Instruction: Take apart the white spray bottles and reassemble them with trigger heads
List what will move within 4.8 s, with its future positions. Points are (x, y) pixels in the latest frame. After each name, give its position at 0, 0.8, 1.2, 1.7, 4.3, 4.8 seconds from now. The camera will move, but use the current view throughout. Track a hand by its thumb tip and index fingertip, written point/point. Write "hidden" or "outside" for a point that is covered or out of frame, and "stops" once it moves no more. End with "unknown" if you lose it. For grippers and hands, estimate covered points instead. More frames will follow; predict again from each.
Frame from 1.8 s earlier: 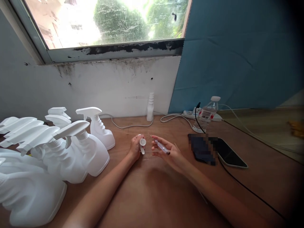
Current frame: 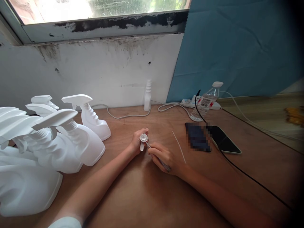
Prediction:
clear-handled screwdriver: (159, 160) (176, 146) (190, 139) (193, 137) hidden hidden
white trigger head: hidden (143, 131) (152, 138) stops
white spray bottle body: (96, 125) (96, 125) (96, 125) (96, 125) hidden (134, 103)
right hand: (153, 154)/(149, 156) (168, 141)/(162, 140) (180, 133)/(178, 144) (181, 132)/(192, 144) unknown

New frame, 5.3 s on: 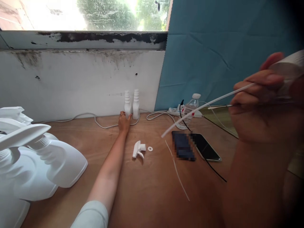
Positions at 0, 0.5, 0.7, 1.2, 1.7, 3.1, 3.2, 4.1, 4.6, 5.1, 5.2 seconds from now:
clear-handled screwdriver: (247, 104) (159, 139) (149, 153) (153, 156) (174, 134) (141, 171) (142, 170) (141, 174) (145, 185) (147, 190) (147, 192)
white trigger head: (290, 67) (143, 130) (132, 147) (134, 151) (122, 147) (124, 150) (124, 150) (124, 154) (125, 156) (125, 159) (125, 160)
translucent dip tube: (202, 106) (164, 195) (157, 210) (153, 206) (154, 175) stops
left hand: (131, 115)/(125, 112) (126, 128)/(125, 129) (120, 144)/(128, 141) (131, 149)/(131, 141) (121, 141)/(123, 140) (127, 147)/(122, 146) (127, 147)/(122, 146) (130, 149)/(125, 147) (132, 155)/(129, 152) (132, 158)/(130, 155) (133, 158)/(131, 155)
right hand: (303, 60)/(275, 59) (147, 128)/(145, 138) (136, 144)/(138, 154) (139, 148)/(140, 161) (163, 128)/(160, 130) (133, 163)/(133, 167) (133, 163)/(133, 166) (135, 168)/(125, 162) (133, 176)/(126, 172) (134, 183)/(126, 177) (134, 185)/(125, 180)

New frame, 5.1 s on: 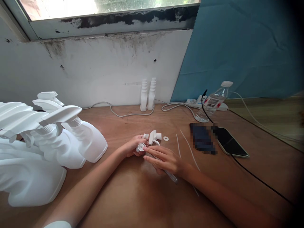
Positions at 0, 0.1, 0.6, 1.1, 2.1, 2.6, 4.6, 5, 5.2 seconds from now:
clear-handled screwdriver: (167, 172) (167, 174) (168, 165) (179, 160) (188, 132) (188, 129) hidden hidden (283, 82)
white trigger head: (142, 145) (143, 146) (144, 147) (142, 140) (146, 134) stops
white spray bottle body: (91, 142) (91, 142) (91, 142) (91, 142) (91, 142) (91, 142) (148, 144) (124, 97) (135, 95)
white trigger head: (62, 115) (62, 115) (62, 115) (62, 115) (62, 115) (62, 115) hidden hidden (262, 61)
left hand: (150, 144)/(147, 142) (151, 145)/(148, 142) (150, 147)/(150, 145) (148, 135)/(142, 135) (149, 135)/(144, 122) unknown
right hand: (154, 165)/(146, 159) (154, 167)/(145, 161) (155, 157)/(145, 154) (164, 148)/(154, 144) (173, 129)/(180, 144) (176, 127)/(182, 141) unknown

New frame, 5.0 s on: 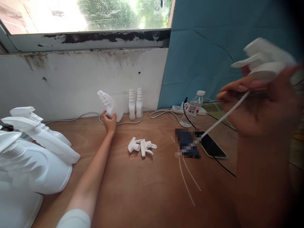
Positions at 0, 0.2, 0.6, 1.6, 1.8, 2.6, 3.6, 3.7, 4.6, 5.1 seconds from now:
clear-handled screwdriver: hidden (232, 96) (194, 113) (148, 169) (148, 165) (152, 161) (175, 136) (176, 132) (152, 166) (153, 173)
white spray bottle body: (112, 108) (123, 105) (124, 105) (122, 107) stops
white trigger head: hidden (213, 81) (175, 100) (130, 167) (131, 173) (137, 171) (124, 158) (123, 159) (125, 166) (128, 169)
translucent dip tube: hidden (195, 136) (182, 157) (168, 205) (170, 206) (164, 205) (174, 161) (174, 154) (168, 153) (168, 153)
left hand: (115, 114)/(107, 110) (125, 114)/(119, 110) (124, 113)/(119, 111) (130, 157)/(131, 154) (134, 160)/(135, 158) (138, 172)/(138, 163) (122, 150)/(126, 149) (122, 148)/(125, 150) (131, 153)/(127, 155) (137, 159)/(130, 160)

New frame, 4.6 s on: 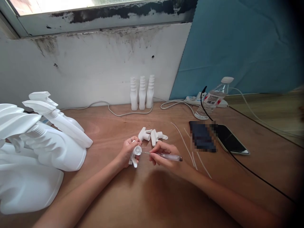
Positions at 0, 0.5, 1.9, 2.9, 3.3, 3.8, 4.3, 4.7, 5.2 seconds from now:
clear-handled screwdriver: (165, 156) (167, 163) (159, 172) (183, 132) (186, 131) (186, 130) (186, 131) (181, 125) (217, 112)
white trigger head: (136, 153) (140, 157) (135, 155) (131, 141) (136, 144) (133, 142) stops
white ring gasket: hidden hidden (137, 151) (166, 128) (159, 132) stops
white spray bottle body: (74, 130) (74, 130) (74, 130) (74, 130) (74, 130) (74, 130) (74, 130) (92, 131) (159, 167)
white trigger head: (40, 107) (40, 107) (40, 107) (40, 107) (40, 107) (37, 103) (33, 99) (77, 93) (187, 103)
left hand: (143, 142)/(138, 144) (149, 148)/(141, 148) (142, 143)/(139, 144) (132, 135)/(131, 133) (136, 134)/(136, 130) (65, 89)/(55, 77) (61, 103)/(60, 86) (85, 96)/(82, 75) (170, 135)/(154, 102)
right hand: (150, 155)/(154, 157) (153, 162)/(156, 165) (149, 166)/(145, 165) (172, 127)/(172, 133) (180, 122)/(173, 133) (180, 122)/(173, 133) (179, 122)/(173, 134) (167, 118)/(163, 125) (169, 124)/(178, 124)

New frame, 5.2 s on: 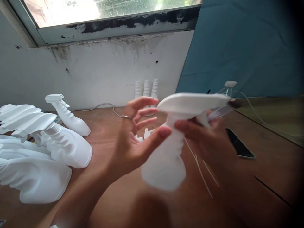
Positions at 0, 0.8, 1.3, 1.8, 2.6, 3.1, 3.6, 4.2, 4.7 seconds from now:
clear-handled screwdriver: (216, 113) (274, 103) (235, 98) (264, 88) (271, 81) (177, 149) (168, 168) (169, 159) (171, 159)
white spray bottle body: (165, 161) (190, 131) (170, 154) (121, 98) (134, 97) stops
white trigger head: (190, 106) (261, 76) (283, 64) outside (253, 63) (158, 137) (151, 154) (148, 157) (149, 157)
translucent dip tube: hidden hidden hidden (259, 114) (222, 128) (193, 188) (182, 199) (188, 200) (182, 202)
left hand: (175, 133)/(161, 105) (182, 165)/(187, 125) (149, 137)/(168, 135) (121, 103)/(114, 95) (136, 104)/(129, 98) (135, 139)/(135, 137) (150, 149)/(145, 142) (152, 153)/(148, 152) (152, 150)/(148, 151)
right hand: (174, 124)/(182, 125) (220, 104)/(221, 91) (278, 84)/(246, 68) outside/(300, 51) (240, 76)/(224, 79) (165, 136)/(160, 150) (155, 155)/(154, 171) (153, 156)/(169, 163) (154, 157)/(172, 165)

